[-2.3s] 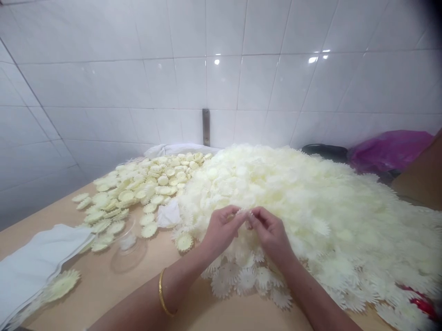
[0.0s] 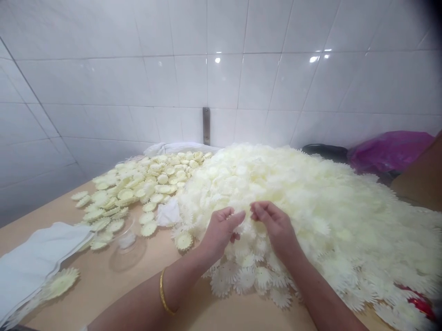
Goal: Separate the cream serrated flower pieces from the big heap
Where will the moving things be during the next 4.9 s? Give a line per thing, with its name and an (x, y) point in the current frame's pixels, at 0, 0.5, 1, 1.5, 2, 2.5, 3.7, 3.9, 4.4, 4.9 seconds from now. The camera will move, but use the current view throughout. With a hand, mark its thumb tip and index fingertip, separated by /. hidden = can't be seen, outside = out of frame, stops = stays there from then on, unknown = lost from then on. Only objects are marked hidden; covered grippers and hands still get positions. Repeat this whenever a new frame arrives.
left hand: (246, 212)/(235, 226) (250, 215)/(247, 223) (250, 218)/(240, 227) (247, 212)/(245, 220) (248, 217)/(246, 223) (244, 214)/(241, 222) (243, 209)/(249, 225) (250, 218)/(247, 225) (252, 221)/(246, 230) (247, 223)/(244, 214)
right hand: (256, 208)/(253, 210) (255, 208)/(259, 218) (258, 206)/(254, 203) (247, 216)/(247, 221) (257, 207)/(256, 210) (271, 202)/(267, 213) (249, 216)/(250, 222) (262, 205)/(266, 213) (251, 213)/(247, 220) (282, 196)/(284, 214)

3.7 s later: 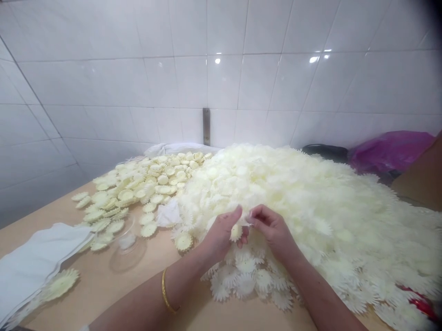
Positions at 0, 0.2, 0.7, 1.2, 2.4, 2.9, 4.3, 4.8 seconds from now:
stack of cream serrated flower pieces: (236, 232) (239, 227) (240, 223) (236, 223) (236, 218) (241, 231) (243, 228) (242, 225)
left hand: (243, 210)/(249, 226) (249, 219)/(246, 226) (251, 222)/(246, 231) (246, 224)/(244, 214) (249, 214)/(242, 221) (238, 209)/(242, 230) (248, 212)/(253, 225) (246, 212)/(244, 230)
right hand: (249, 216)/(250, 222) (262, 205)/(266, 214) (250, 214)/(246, 221) (281, 196)/(283, 214) (252, 215)/(250, 222) (244, 221)/(241, 222) (267, 204)/(266, 206) (264, 206)/(256, 208)

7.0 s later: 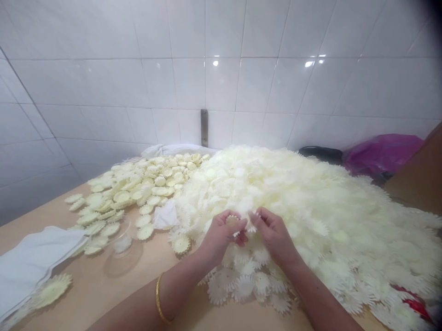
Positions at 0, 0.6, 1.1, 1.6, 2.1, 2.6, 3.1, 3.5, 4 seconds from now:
stack of cream serrated flower pieces: (233, 222) (237, 226) (222, 211) (235, 218) (227, 216) (226, 217) (222, 212) (226, 211) (223, 208)
cream serrated flower piece: hidden hidden (246, 224) (250, 220) (249, 217) (261, 217) (263, 216) hidden hidden
left hand: (249, 219)/(243, 223) (254, 225)/(251, 225) (236, 208)/(232, 207) (251, 219)/(247, 217) (237, 208)/(232, 216) (237, 209)/(232, 218) (233, 205)/(229, 217) (234, 208)/(234, 205) (230, 202)/(229, 211)
right hand: (251, 212)/(259, 227) (251, 212)/(255, 235) (249, 217)/(256, 228) (250, 215)/(259, 229) (253, 213)/(260, 222) (262, 204)/(272, 224) (262, 204)/(259, 210) (276, 200)/(266, 202) (274, 200)/(264, 205)

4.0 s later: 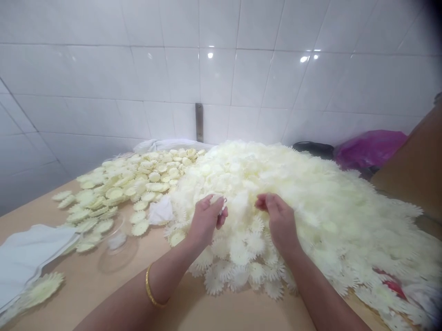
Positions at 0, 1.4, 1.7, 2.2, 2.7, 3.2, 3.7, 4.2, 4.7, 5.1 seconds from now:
stack of cream serrated flower pieces: (218, 202) (232, 215) (230, 221) (234, 223) (233, 219) (232, 223) (232, 219) (233, 223) (231, 216) (230, 217)
left hand: (225, 196)/(225, 205) (238, 205)/(238, 222) (230, 199)/(233, 226) (238, 207)/(245, 222) (238, 206)/(237, 224) (233, 203)/(242, 226) (239, 206)/(235, 223) (233, 204)/(237, 224) (239, 210)/(237, 215) (240, 209)/(233, 213)
right hand: (268, 193)/(258, 198) (258, 201)/(256, 202) (259, 201)/(253, 204) (255, 202)/(254, 208) (254, 203)/(251, 206) (250, 205)/(250, 214) (256, 202)/(252, 204) (248, 207)/(250, 219) (256, 201)/(257, 213) (260, 200)/(263, 201)

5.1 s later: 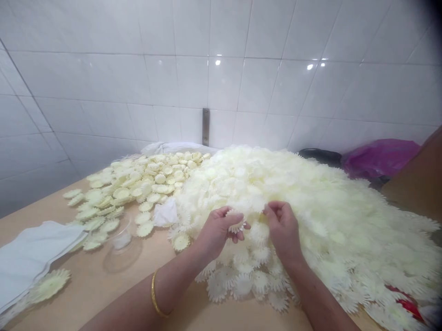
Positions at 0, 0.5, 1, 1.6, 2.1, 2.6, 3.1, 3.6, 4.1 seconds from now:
stack of cream serrated flower pieces: (235, 222) (230, 217) (231, 217) (236, 225) (239, 227) (239, 225) (235, 221) (238, 225) (232, 204)
left hand: (246, 215)/(239, 218) (241, 212)/(241, 213) (238, 208)/(238, 219) (240, 207)/(235, 232) (239, 206)/(241, 230) (245, 213)/(247, 223) (245, 215)/(243, 221) (246, 215)/(246, 225) (239, 196)/(239, 206)
right hand: (266, 206)/(269, 207) (265, 208)/(265, 209) (263, 209)/(262, 211) (250, 218)/(248, 220) (259, 211)/(259, 222) (261, 211)/(261, 213) (264, 207)/(261, 218) (262, 208)/(258, 211) (258, 214)/(254, 206)

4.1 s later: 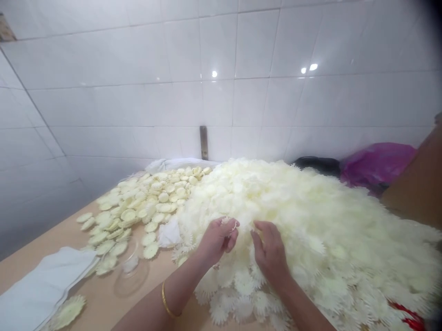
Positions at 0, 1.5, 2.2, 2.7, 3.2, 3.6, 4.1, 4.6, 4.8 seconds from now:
stack of cream serrated flower pieces: (231, 225) (238, 200) (238, 203) (241, 197) (243, 200) (242, 204) (240, 204) (243, 202) (243, 201)
left hand: (236, 217)/(237, 226) (240, 189)/(239, 202) (236, 188)/(240, 204) (249, 195)/(249, 202) (247, 193)/(246, 204) (241, 191)/(240, 207) (240, 188)/(243, 206) (247, 194)/(246, 206) (243, 192)/(242, 206)
right hand: (256, 232)/(253, 225) (251, 184)/(250, 190) (254, 185)/(256, 195) (259, 180)/(260, 192) (257, 184)/(257, 188) (247, 187)/(247, 196) (260, 186)/(260, 194) (250, 188)/(252, 196) (248, 188)/(247, 198)

